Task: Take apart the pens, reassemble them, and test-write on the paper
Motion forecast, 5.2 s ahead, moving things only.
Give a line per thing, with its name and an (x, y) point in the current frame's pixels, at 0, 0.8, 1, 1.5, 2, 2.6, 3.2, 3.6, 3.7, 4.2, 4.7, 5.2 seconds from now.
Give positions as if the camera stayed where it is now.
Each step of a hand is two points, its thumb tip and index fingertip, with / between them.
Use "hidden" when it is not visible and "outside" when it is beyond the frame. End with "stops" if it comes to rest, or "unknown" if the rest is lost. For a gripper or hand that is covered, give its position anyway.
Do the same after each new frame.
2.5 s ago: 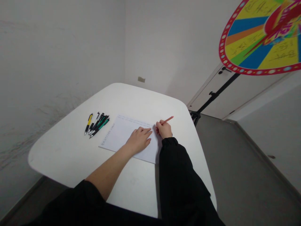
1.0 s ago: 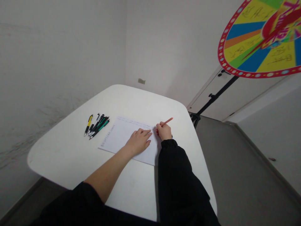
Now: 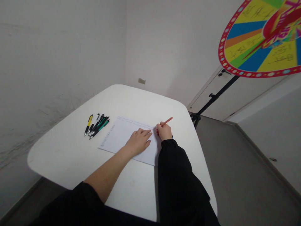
pink pen: (164, 124) (164, 123) (166, 123) (165, 124) (166, 123) (167, 123) (165, 123) (167, 123) (169, 122) (173, 123) (181, 141) (180, 141)
left hand: (150, 141)/(153, 134) (149, 141)/(153, 134) (149, 141)/(153, 134) (149, 141)/(152, 134) (149, 141)/(153, 134) (150, 141)/(153, 134) (150, 141)/(153, 134) (149, 141)/(153, 134) (150, 141)/(153, 134) (150, 141)/(153, 135) (148, 140)/(152, 136) (146, 142)/(151, 143)
right hand: (158, 125)/(157, 129) (158, 126)/(157, 129) (159, 126)/(158, 129) (159, 126)/(157, 130) (160, 126)/(159, 129) (160, 126)/(159, 130) (159, 126)/(158, 129) (161, 125)/(159, 129) (162, 122)/(160, 127) (166, 122)/(178, 117) (175, 142)/(186, 132) (177, 143)/(178, 140)

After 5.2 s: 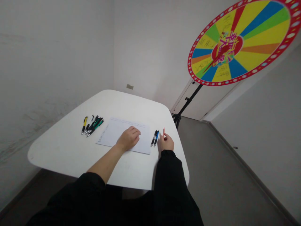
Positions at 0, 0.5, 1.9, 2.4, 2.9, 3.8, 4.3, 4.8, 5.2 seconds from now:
pink pen: (164, 134) (161, 135) (164, 140) (169, 141) (162, 139) (151, 137) (151, 138) stops
yellow pen with black grip: (85, 125) (85, 125) (85, 125) (85, 125) (84, 122) (101, 137) (98, 141) (103, 146) (108, 146)
small pen tip cone: hidden hidden hidden hidden (83, 111) (107, 148) (112, 143) (117, 147) hidden
left hand: (137, 136)/(141, 136) (129, 149)/(135, 149) (87, 126)/(83, 127) (88, 127)/(82, 128) (89, 127)/(87, 129) (106, 142)/(104, 141) (106, 143)/(104, 141) (110, 149)/(109, 147) (110, 145)/(108, 139)
right hand: (162, 135)/(162, 134) (160, 136)/(160, 135) (170, 140)/(166, 139) (165, 142)/(165, 140) (164, 143)/(164, 138) (152, 140)/(152, 134) (149, 139)/(148, 140) (116, 150)/(115, 146) (119, 147)/(118, 146)

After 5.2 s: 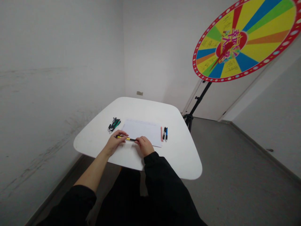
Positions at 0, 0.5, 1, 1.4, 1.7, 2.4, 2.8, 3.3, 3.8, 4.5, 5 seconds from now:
left hand: (128, 137)/(126, 134) (131, 140)/(133, 138) (132, 142)/(133, 142) (131, 141)/(133, 142) (131, 141)/(132, 142) (131, 142)/(132, 142) (131, 142)/(132, 142) (131, 141)/(130, 141) (131, 143)/(137, 138) (128, 144)/(137, 138) (125, 142)/(134, 136)
right hand: (135, 141)/(134, 141) (140, 138)/(139, 140) (142, 138)/(140, 141) (141, 138)/(140, 140) (141, 138)/(140, 137) (141, 139)/(140, 139) (141, 140)/(140, 139) (142, 139)/(140, 139) (140, 140)/(139, 140) (141, 140)/(139, 139) (143, 138)/(141, 137)

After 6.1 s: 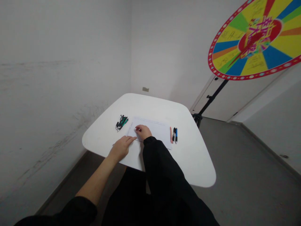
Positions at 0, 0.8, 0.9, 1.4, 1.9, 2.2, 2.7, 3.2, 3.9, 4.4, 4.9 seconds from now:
yellow pen with black grip: (122, 142) (122, 142) (122, 142) hidden hidden hidden (132, 140) (130, 141) hidden hidden hidden
right hand: (137, 131)/(135, 129) (136, 132)/(135, 129) (137, 132)/(135, 129) (139, 133)/(137, 129) (141, 135)/(140, 130) (142, 136)/(140, 135) (138, 140)/(137, 140) (139, 139)/(139, 140) (145, 135)/(144, 136) (143, 134)/(142, 135) (142, 135)/(141, 135)

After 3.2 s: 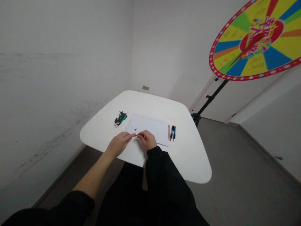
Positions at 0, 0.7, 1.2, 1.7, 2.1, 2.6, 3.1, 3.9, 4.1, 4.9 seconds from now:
yellow pen with black grip: (128, 137) hidden hidden hidden hidden hidden hidden hidden hidden (121, 136)
right hand: (138, 135)/(137, 136) (143, 131)/(142, 133) (142, 130)/(140, 131) (140, 132)/(139, 132) (140, 132)/(140, 130) (140, 132)/(140, 129) (138, 133)/(139, 130) stops

